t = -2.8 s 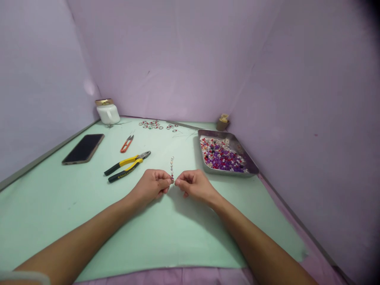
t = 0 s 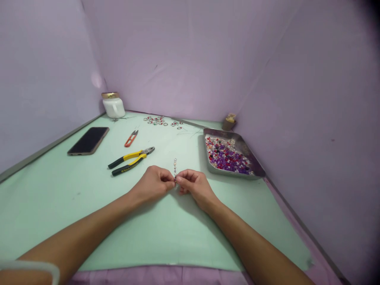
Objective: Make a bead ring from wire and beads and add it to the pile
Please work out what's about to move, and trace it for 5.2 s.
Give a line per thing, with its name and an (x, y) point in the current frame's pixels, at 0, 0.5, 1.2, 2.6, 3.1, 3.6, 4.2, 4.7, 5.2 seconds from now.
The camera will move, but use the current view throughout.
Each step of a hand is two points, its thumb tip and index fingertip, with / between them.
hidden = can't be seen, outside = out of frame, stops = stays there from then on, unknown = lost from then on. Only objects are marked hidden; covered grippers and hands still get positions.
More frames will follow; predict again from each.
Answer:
beaded wire: (175, 173) (176, 172) (175, 171) (178, 174) (178, 171) (174, 172) (178, 174) (177, 183) (174, 187)
left hand: (174, 183)/(174, 189) (173, 180)/(174, 183) (177, 181)/(174, 182) (176, 180)/(176, 181) (172, 175)/(178, 178) (167, 170)/(175, 165) (172, 174)/(179, 173) (178, 177)/(179, 185) (176, 181)/(178, 176)
right hand: (176, 179)/(177, 180) (176, 179)/(177, 180) (178, 177)/(177, 179) (177, 178)/(178, 179) (187, 167)/(182, 170) (182, 170)/(180, 175) (184, 167)/(179, 171) (179, 171)/(179, 177) (183, 174)/(184, 172)

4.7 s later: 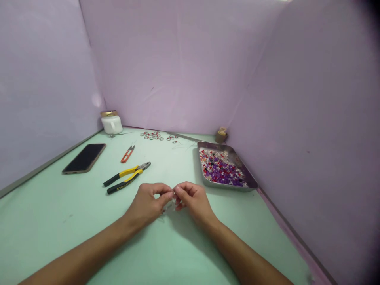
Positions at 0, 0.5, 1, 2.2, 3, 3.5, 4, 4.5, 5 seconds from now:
beaded wire: (172, 199) (170, 204) (169, 201) (172, 195) (171, 199) (171, 194) (178, 175) (176, 185) (168, 195)
left hand: (173, 193)/(174, 201) (171, 198)/(173, 192) (172, 192)/(174, 189) (169, 196)/(171, 202) (168, 200)/(171, 206) (172, 197)/(173, 198) (164, 182)/(165, 179) (166, 182)/(168, 185) (167, 187)/(165, 193)
right hand: (174, 188)/(174, 193) (178, 190)/(179, 188) (172, 195)/(168, 200) (175, 195)/(174, 197) (172, 199)/(172, 202) (174, 196)/(173, 196) (185, 181)/(181, 178) (178, 189)/(173, 193) (170, 198)/(168, 202)

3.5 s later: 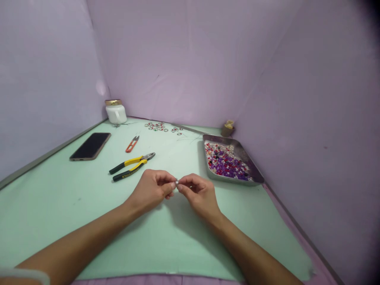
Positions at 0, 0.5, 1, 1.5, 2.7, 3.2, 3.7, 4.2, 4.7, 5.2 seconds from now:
beaded wire: (176, 183) (184, 165) (181, 175) (173, 184) (190, 172) (198, 166) (197, 166) (195, 168) (192, 170) (193, 171)
yellow and black pliers: (136, 163) (136, 163) (136, 163) (136, 163) (150, 161) (175, 178) stops
left hand: (177, 186)/(178, 188) (169, 172)/(170, 169) (171, 171)/(173, 174) (172, 177)/(169, 182) (139, 175)/(147, 172) (159, 199)/(180, 190) (157, 198)/(176, 192) (171, 196)/(182, 187) (163, 195)/(183, 191) (161, 199)/(177, 194)
right hand: (179, 185)/(178, 185) (190, 171)/(186, 168) (184, 179)/(178, 182) (175, 187)/(173, 191) (194, 169)/(189, 174) (202, 165)/(196, 169) (200, 165)/(196, 170) (199, 167)/(195, 172) (196, 167)/(190, 175) (196, 167)/(192, 177)

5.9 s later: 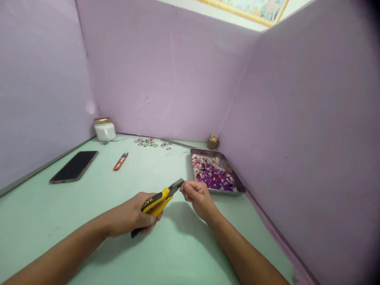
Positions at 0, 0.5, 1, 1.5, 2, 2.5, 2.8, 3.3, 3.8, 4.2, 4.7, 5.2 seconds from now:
left hand: (154, 221)/(161, 217) (150, 214)/(164, 198) (156, 213)/(167, 200) (157, 216)/(160, 213) (157, 217)/(163, 213) (148, 215)/(165, 196) (157, 222)/(163, 216) (152, 215)/(167, 199) (153, 228)/(166, 214) (150, 228)/(169, 210) (150, 227)/(167, 212) (153, 225)/(167, 212)

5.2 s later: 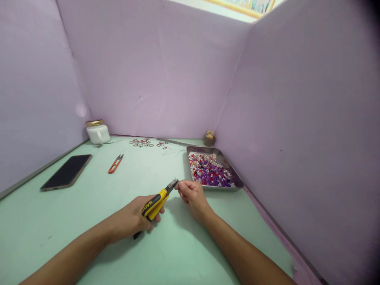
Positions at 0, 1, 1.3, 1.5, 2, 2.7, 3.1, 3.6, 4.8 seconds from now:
left hand: (149, 228)/(163, 214) (150, 230)/(165, 213) (150, 228)/(164, 214) (152, 224)/(163, 216) (150, 217)/(164, 199) (142, 214)/(161, 187) (152, 225)/(166, 212) (152, 223)/(164, 213) (139, 216)/(161, 187)

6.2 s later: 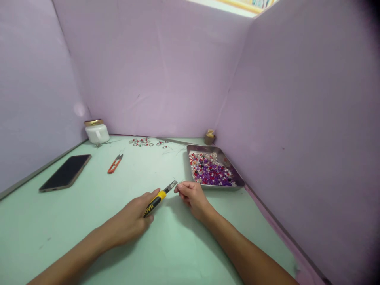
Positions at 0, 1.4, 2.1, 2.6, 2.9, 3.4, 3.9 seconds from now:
left hand: (151, 215)/(164, 191) (154, 214)/(164, 195) (154, 217)/(168, 199) stops

